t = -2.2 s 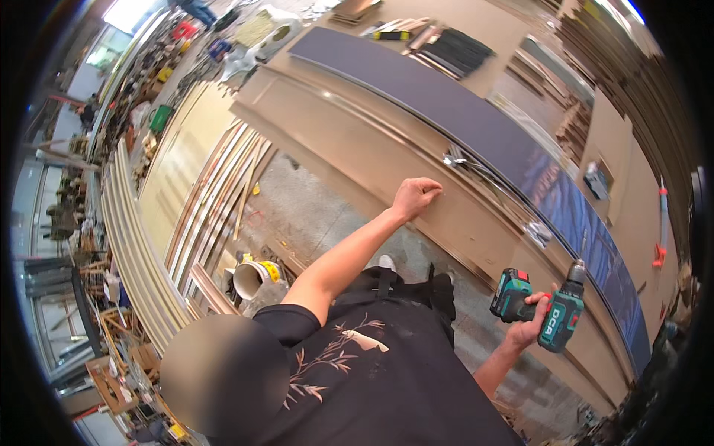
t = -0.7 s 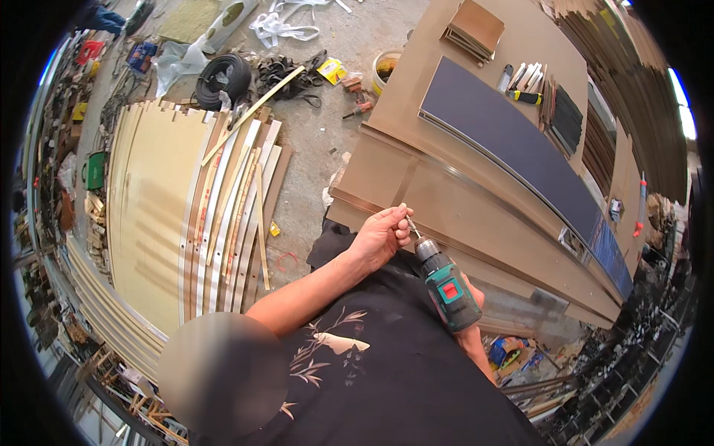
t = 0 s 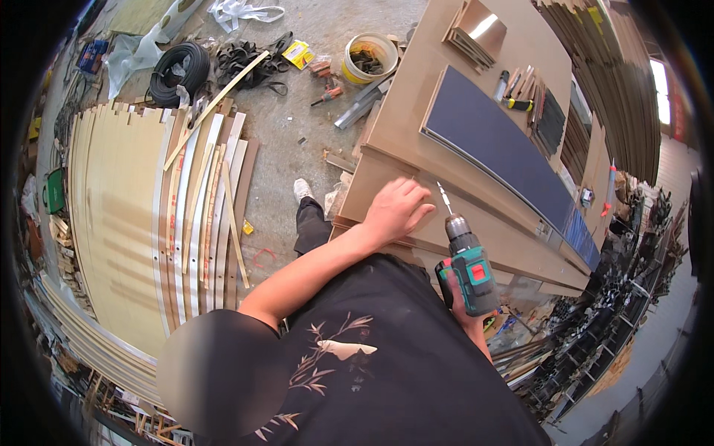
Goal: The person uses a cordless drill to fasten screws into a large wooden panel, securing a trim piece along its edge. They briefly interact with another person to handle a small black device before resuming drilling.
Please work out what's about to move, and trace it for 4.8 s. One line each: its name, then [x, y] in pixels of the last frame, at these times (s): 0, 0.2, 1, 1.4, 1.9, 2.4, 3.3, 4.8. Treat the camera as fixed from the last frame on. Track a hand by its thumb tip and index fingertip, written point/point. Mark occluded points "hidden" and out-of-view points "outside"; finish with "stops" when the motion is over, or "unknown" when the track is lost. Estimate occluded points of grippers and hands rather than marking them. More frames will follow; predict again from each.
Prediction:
green cordless drill: [473, 275] [475, 267] [445, 247] [430, 231] [426, 229] [429, 241] [420, 224] [418, 197]
small metal screw: [440, 185] [432, 179] [388, 184] [380, 173] [381, 176] hidden hidden hidden
left hand: [434, 209]/[427, 190] [417, 187]/[414, 165] [375, 187]/[389, 159] [370, 190]/[391, 157] [372, 191]/[392, 159] [375, 196]/[396, 168] [367, 185]/[392, 161] [370, 177]/[392, 163]
right hand: [448, 273]/[455, 271] [449, 268]/[459, 261] [440, 252]/[442, 222] [426, 240]/[429, 203] [422, 237]/[425, 202] [426, 243]/[435, 226] [428, 225]/[432, 213] [430, 204]/[432, 190]

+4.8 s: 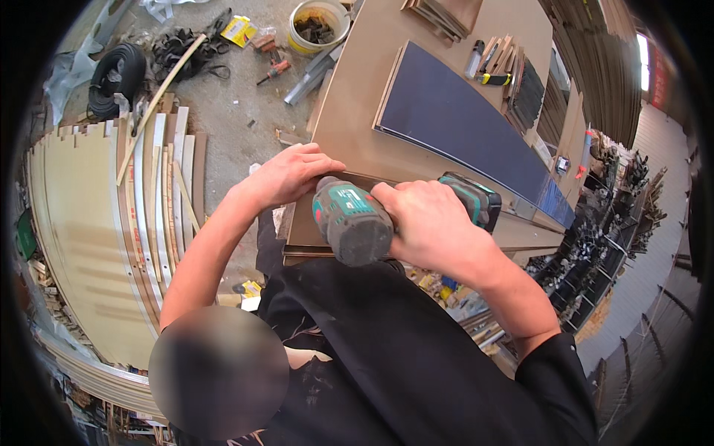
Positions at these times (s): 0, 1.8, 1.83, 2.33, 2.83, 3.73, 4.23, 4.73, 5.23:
green cordless drill: [374, 217] [422, 293] [424, 294] [403, 298] [368, 303] [359, 308] [361, 299] [356, 286] [404, 304]
small metal screw: hidden [371, 230] [373, 233] [347, 237] [314, 246] [315, 245] hidden hidden hidden
left hand: [320, 183]/[343, 166] [366, 217]/[370, 227] [366, 219]/[371, 229] [329, 259]/[311, 217] [309, 247]/[321, 193] [312, 247]/[326, 196] [316, 249]/[329, 199] [311, 243]/[326, 198] [309, 236]/[316, 196]
right hand: [389, 225]/[390, 208] [419, 294]/[423, 276] [419, 295]/[422, 277] [399, 301]/[400, 281] [375, 304]/[371, 284] [372, 310]/[373, 297] [368, 296]/[375, 286] [360, 293]/[367, 277] [406, 310]/[412, 291]

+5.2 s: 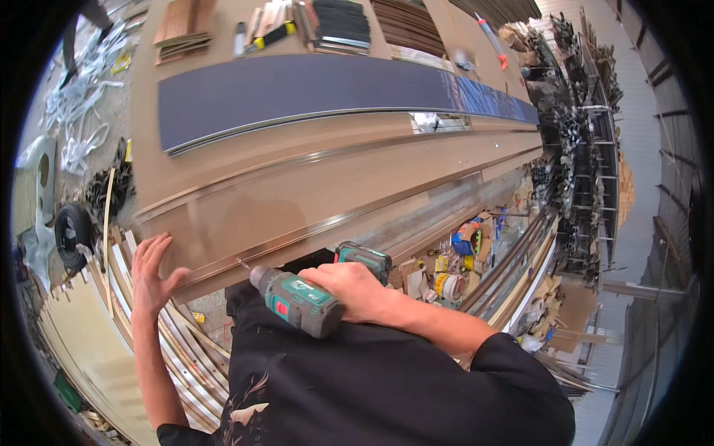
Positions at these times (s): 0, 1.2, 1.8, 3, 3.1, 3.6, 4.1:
green cordless drill: [307, 299] [442, 218] [399, 193] [439, 195] [444, 193] [453, 187] [451, 187]
small metal screw: hidden hidden [342, 177] [397, 162] [401, 158] [405, 159] [398, 159]
left hand: [190, 274]/[173, 237] [390, 164]/[389, 165] [332, 173]/[341, 179] [394, 163]/[396, 168] [398, 164]/[391, 156] [392, 169]/[383, 151] [398, 170]/[388, 157]
right hand: [318, 305]/[305, 280] [420, 232]/[423, 223] [400, 205]/[401, 194] [437, 200]/[438, 195] [444, 199]/[445, 195] [452, 192]/[450, 182] [451, 193]/[446, 180]

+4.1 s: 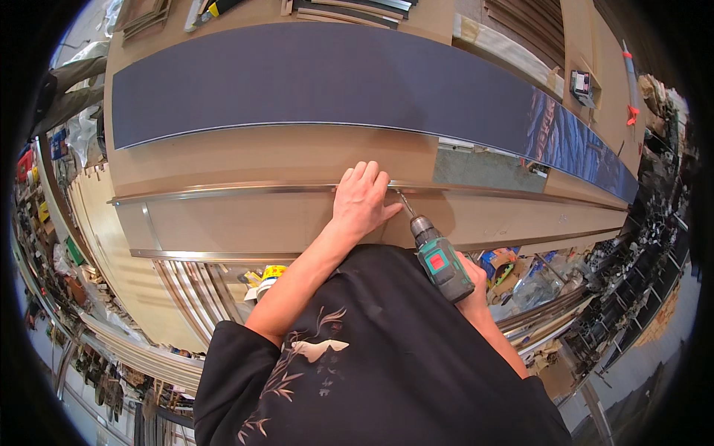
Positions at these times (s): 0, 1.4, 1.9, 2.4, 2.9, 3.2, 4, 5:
green cordless drill: [443, 265] [440, 255] [438, 284] [433, 315] [426, 299] [407, 304] [300, 299] [111, 250]
small metal screw: hidden hidden hidden hidden [414, 232] [385, 235] [281, 194] hidden
left hand: [394, 206]/[384, 186] [395, 208]/[387, 195] [397, 202]/[404, 182] [474, 224]/[478, 219] [416, 222]/[413, 226] [384, 224]/[383, 231] [269, 186]/[282, 190] [93, 99]/[91, 102]
right hand: [439, 272]/[443, 254] [446, 265]/[455, 247] [431, 287]/[439, 270] [419, 318]/[426, 308] [409, 279]/[413, 268] [396, 276]/[402, 264] [328, 267]/[326, 251] [106, 217]/[101, 200]

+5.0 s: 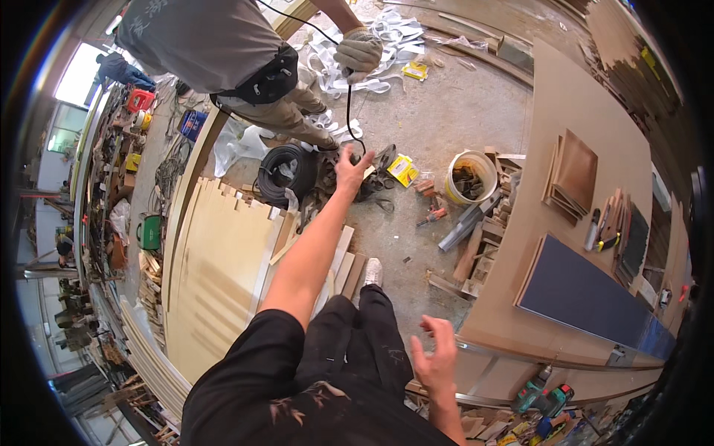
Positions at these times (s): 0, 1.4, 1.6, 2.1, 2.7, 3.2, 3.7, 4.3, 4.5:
black cable: [348, 103] [239, 10] [206, 64] [185, 93] [240, 124] [205, 264] [314, 111] [210, 83] [207, 66]
left hand: [370, 154]/[349, 148] [287, 109]/[270, 99] [288, 116]/[268, 102] [279, 111]/[265, 106] [285, 126]/[265, 118] [301, 133]/[278, 137] [299, 123]/[277, 122] [310, 90]/[300, 98] [331, 116]/[334, 127]
right hand: [419, 339]/[428, 319] [362, 51]/[371, 54] [318, 103]/[324, 108] [291, 97]/[297, 98] [324, 43]/[323, 49] [324, 20]/[320, 33] [276, 7]/[278, 18] [281, 18]/[288, 27] [292, 25]/[301, 31]

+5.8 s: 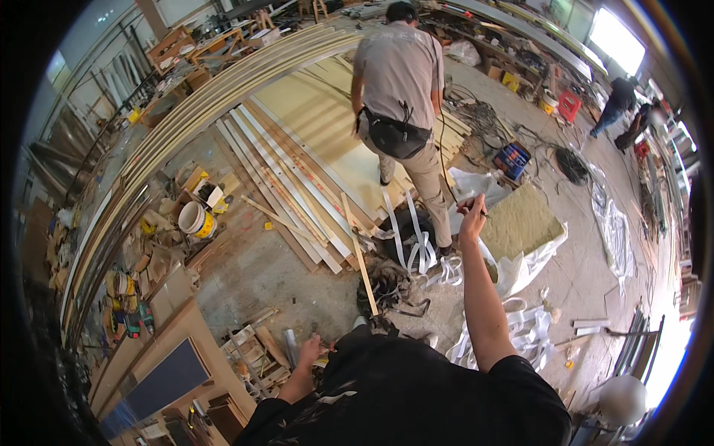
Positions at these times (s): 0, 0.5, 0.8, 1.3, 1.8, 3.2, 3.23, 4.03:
black cable: [442, 123] [489, 158] [504, 178] [524, 192] [520, 203] [509, 165] [507, 163] [495, 156]
left hand: [317, 334]/[323, 342] [422, 236]/[417, 230] [453, 229]/[462, 213] [463, 230]/[470, 224] [468, 231]/[470, 226] [459, 231]/[462, 218] [458, 231]/[461, 217] [453, 228]/[460, 220]
right hand: [482, 194]/[468, 207] [483, 245]/[483, 250] [470, 235]/[474, 235] [473, 237]/[475, 238] [500, 237]/[498, 240] [492, 230]/[499, 229] [492, 228]/[497, 228] [487, 222]/[488, 230]

